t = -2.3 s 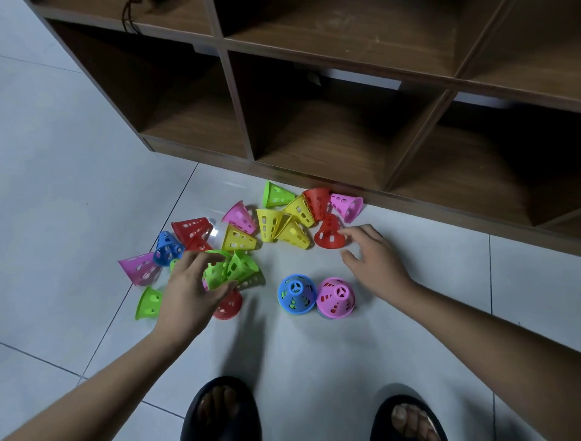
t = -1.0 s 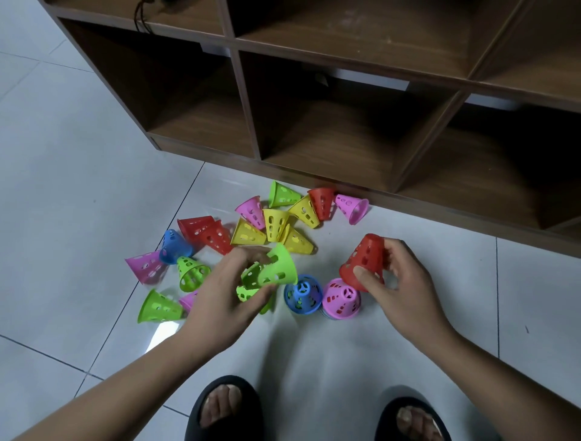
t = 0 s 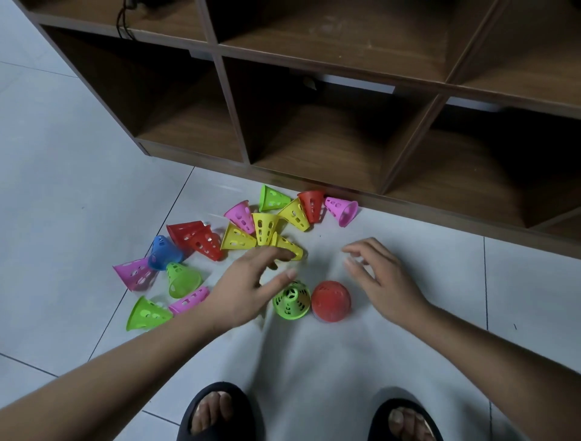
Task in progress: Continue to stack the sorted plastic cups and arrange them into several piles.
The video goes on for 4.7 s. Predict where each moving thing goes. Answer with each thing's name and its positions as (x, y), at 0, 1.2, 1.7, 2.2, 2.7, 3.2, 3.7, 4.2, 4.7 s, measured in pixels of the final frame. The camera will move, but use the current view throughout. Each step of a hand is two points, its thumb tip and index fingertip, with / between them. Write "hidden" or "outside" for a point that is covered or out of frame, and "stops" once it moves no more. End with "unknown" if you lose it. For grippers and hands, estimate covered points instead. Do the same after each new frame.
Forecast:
yellow plastic cup: (288, 246) (260, 252) (274, 257) (292, 294) (293, 298) stops
pink plastic cup: (342, 211) (377, 275) (377, 268) (350, 284) (331, 304) stops
green plastic cup: (250, 300) (250, 300) (250, 300) (250, 300) (250, 300) (243, 298) (245, 299) (253, 293) (273, 286)
red plastic cup: (311, 206) (311, 206) (311, 206) (311, 206) (311, 206) (311, 206) (314, 217) (350, 262) (368, 271)
left hand: (294, 272)/(293, 259) (260, 269)/(258, 240) (278, 267)/(267, 243) (294, 306)/(291, 275) (295, 311)/(293, 281) (253, 314)/(245, 291) (245, 327)/(248, 290) (260, 313)/(247, 286) (275, 305)/(268, 272)
right hand: (348, 259)/(345, 254) (369, 285)/(369, 255) (375, 281)/(373, 261) (338, 293)/(340, 269) (337, 305)/(331, 286) (325, 223)/(318, 208) (327, 225)/(313, 213) (368, 265)/(364, 260) (369, 282)/(378, 273)

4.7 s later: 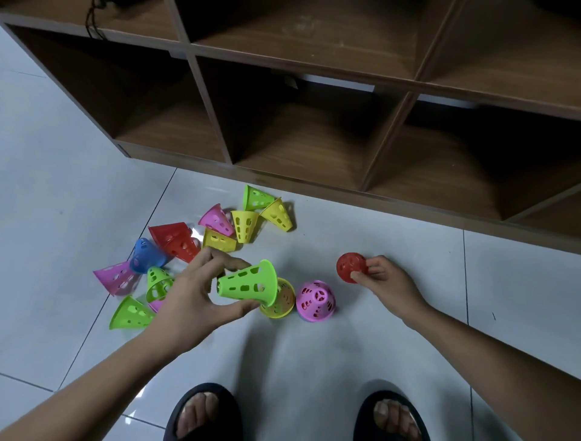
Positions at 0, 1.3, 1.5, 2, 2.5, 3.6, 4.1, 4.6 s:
green plastic cup: (250, 284) (271, 300) (271, 300) (271, 300) (271, 300) (271, 300) (271, 300) hidden
red plastic cup: (351, 266) (314, 300) stops
pink plastic cup: (157, 305) (157, 305) (158, 303) (161, 300) (157, 304) (212, 282) (239, 294) (261, 301)
yellow plastic cup: (277, 215) (277, 215) (277, 215) (277, 215) (273, 216) (282, 227) (299, 242) (330, 256)
left hand: (256, 304)/(248, 271) (247, 317)/(245, 286) (218, 310)/(215, 285) (181, 302)/(171, 291) (191, 301)/(171, 296) (244, 289)/(235, 250) (261, 303)/(259, 271) (273, 307)/(275, 282)
right hand: (352, 277)/(361, 269) (317, 315)/(320, 292) (313, 287)/(315, 276) (284, 234)/(292, 211) (280, 229)/(290, 223) (291, 251)/(288, 212) (310, 248)/(302, 229) (323, 256)/(334, 255)

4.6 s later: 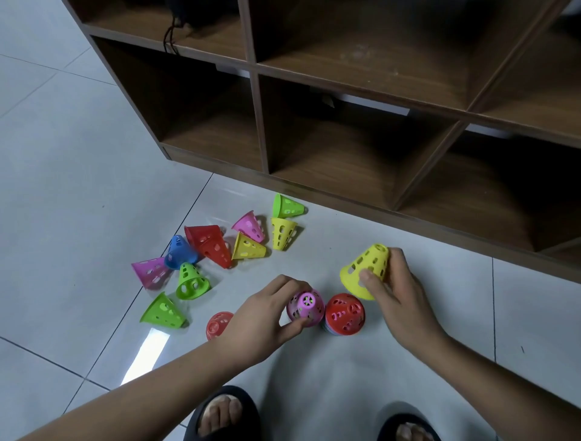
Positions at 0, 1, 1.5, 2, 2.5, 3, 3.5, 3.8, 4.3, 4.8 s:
stack of plastic cups: (344, 316) (288, 282) (263, 276) stops
stack of plastic cups: (307, 311) (252, 287) (232, 281) stops
pink plastic cup: (306, 307) (247, 281) (220, 276) (220, 276) (220, 276) (220, 276) hidden hidden hidden hidden
yellow plastic cup: (366, 271) (289, 276) (273, 271) (273, 271) (273, 271) (273, 271) hidden hidden hidden hidden
green plastic cup: (163, 312) (163, 312) (163, 312) (170, 321) (157, 306) (209, 262) (231, 277) stops
green plastic cup: (287, 207) (287, 207) (287, 207) (287, 207) (291, 211) (289, 234) (266, 269) stops
red plastic cup: (220, 326) (220, 326) (220, 326) (220, 326) (220, 326) (220, 326) (220, 326) (220, 326) (218, 325) (200, 303)
yellow plastic cup: (283, 233) (283, 233) (283, 233) (283, 233) (283, 233) (283, 233) (283, 233) (283, 233) (274, 228) (299, 216)
left hand: (306, 315)/(310, 291) (255, 297)/(249, 264) (214, 282)/(203, 256) (169, 335)/(174, 307) (164, 313)/(156, 295) (212, 265)/(203, 245) (235, 280)/(227, 258) (228, 313)/(213, 284) (225, 339)/(222, 312) (214, 308)/(202, 283)
right hand: (362, 270)/(371, 270) (284, 296)/(290, 265) (296, 285)/(268, 245) (296, 227)/(291, 204) (289, 225)/(297, 209) (290, 230)/(287, 220) (257, 275)/(260, 259) (287, 230)/(277, 237) (304, 253)/(270, 236) (310, 240)/(298, 225)

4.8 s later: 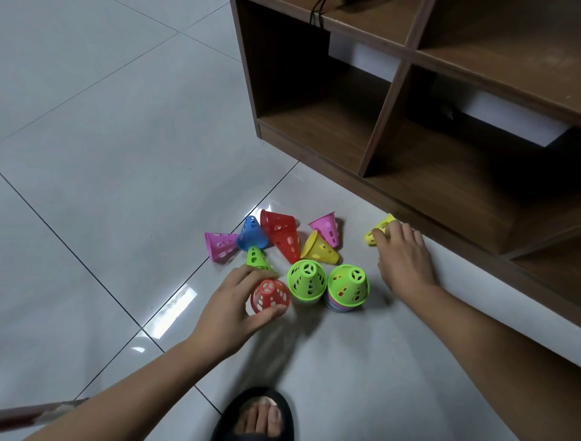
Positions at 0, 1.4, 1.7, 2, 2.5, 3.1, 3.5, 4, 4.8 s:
red plastic cup: (270, 297) (308, 277) (307, 279) (307, 279) (307, 279) (307, 279) (307, 279) hidden hidden
yellow plastic cup: (380, 231) (388, 255) (353, 284) (350, 284) (346, 288) (346, 288) (346, 288) (346, 288) hidden
green plastic cup: (257, 259) (257, 259) (257, 259) (257, 259) (255, 268) (238, 283) (256, 254) (307, 270) (302, 280)
pink plastic cup: (326, 229) (326, 229) (326, 229) (326, 229) (323, 229) (357, 234) (372, 225) (359, 273) (349, 286)
left hand: (283, 308)/(277, 278) (326, 290)/(322, 256) (322, 289)/(316, 258) (298, 269)/(299, 257) (263, 265)/(264, 257) (251, 290)/(243, 265) (275, 261)/(269, 233) (323, 278)/(318, 243) (245, 248)/(246, 232)
right hand: (390, 262)/(381, 242) (379, 248)/(384, 241) (346, 285)/(347, 276) (333, 275)/(339, 272) (335, 224)/(318, 211) (365, 238)/(371, 238) (392, 228)/(383, 231) (380, 262)/(376, 276) (335, 240)/(312, 232)

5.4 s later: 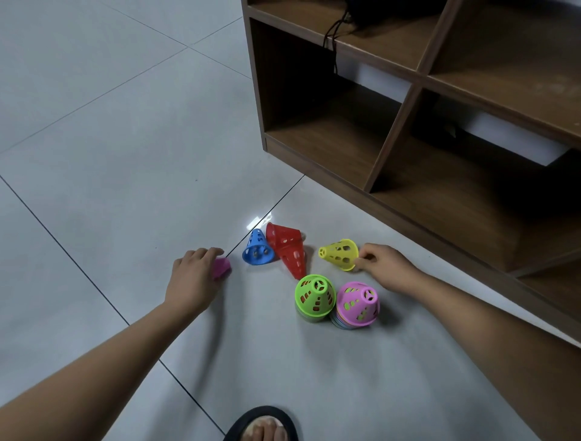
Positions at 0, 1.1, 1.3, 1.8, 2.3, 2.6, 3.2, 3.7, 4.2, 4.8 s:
pink plastic cup: (221, 267) (322, 282) (318, 294) (316, 293) (316, 295) (316, 295) (316, 295) (316, 295) hidden hidden
yellow plastic cup: (340, 254) (363, 264) (371, 249) (361, 305) (357, 305) (357, 305) (357, 305) (357, 305) (357, 305) hidden
blue plastic cup: (258, 248) (258, 248) (258, 248) (258, 248) (258, 248) (252, 250) (233, 266) (280, 244) (320, 294) (318, 295)
red plastic cup: (293, 259) (293, 259) (293, 259) (293, 259) (293, 259) (293, 259) (300, 255) (363, 243) (365, 297) (361, 302)
left hand: (226, 270)/(218, 256) (334, 294)/(333, 257) (329, 303)/(331, 274) (328, 306)/(320, 272) (268, 250)/(267, 237) (262, 260)/(260, 251) (238, 278)/(228, 255) (296, 263)/(281, 221) (330, 309)/(326, 257) (291, 256)/(301, 231)
right hand: (356, 262)/(363, 268) (365, 267)/(367, 251) (378, 248)/(382, 233) (362, 312)/(358, 290) (324, 243)/(318, 240) (304, 241)/(289, 238) (309, 248)/(310, 247) (385, 236)/(376, 248) (386, 283)/(381, 291) (377, 299)/(370, 287)

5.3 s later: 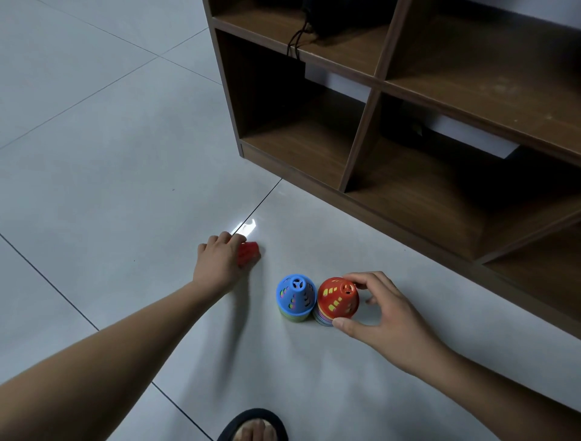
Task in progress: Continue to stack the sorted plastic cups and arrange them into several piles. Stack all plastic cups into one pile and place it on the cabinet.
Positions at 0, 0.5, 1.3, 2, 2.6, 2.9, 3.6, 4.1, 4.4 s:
stack of plastic cups: (336, 304) (336, 304) (335, 302) (341, 296) (338, 288) (338, 285) (324, 223) (299, 283) (297, 279)
stack of plastic cups: (296, 300) (296, 300) (296, 300) (296, 300) (296, 300) (296, 300) (296, 300) (296, 300) (296, 315)
red plastic cup: (339, 297) (339, 297) (336, 297) (341, 290) (335, 277) (333, 272) (321, 194) (299, 265) (297, 263)
red plastic cup: (248, 253) (283, 241) (299, 292) (305, 298) (305, 298) (305, 298) (305, 298) hidden hidden
left hand: (256, 256)/(242, 245) (303, 254)/(284, 224) (310, 306)/(299, 272) (316, 302)/(309, 260) (335, 271)/(343, 256) (332, 264)/(338, 248) (326, 177)/(316, 148) (308, 274)/(304, 241) (310, 296)/(301, 255)
right hand: (337, 323)/(345, 283) (333, 325)/(347, 283) (320, 327)/(336, 301) (326, 316)/(348, 288) (330, 311)/(347, 289) (331, 311)/(345, 282) (314, 271)/(337, 228) (286, 317)/(309, 277) (290, 322)/(301, 288)

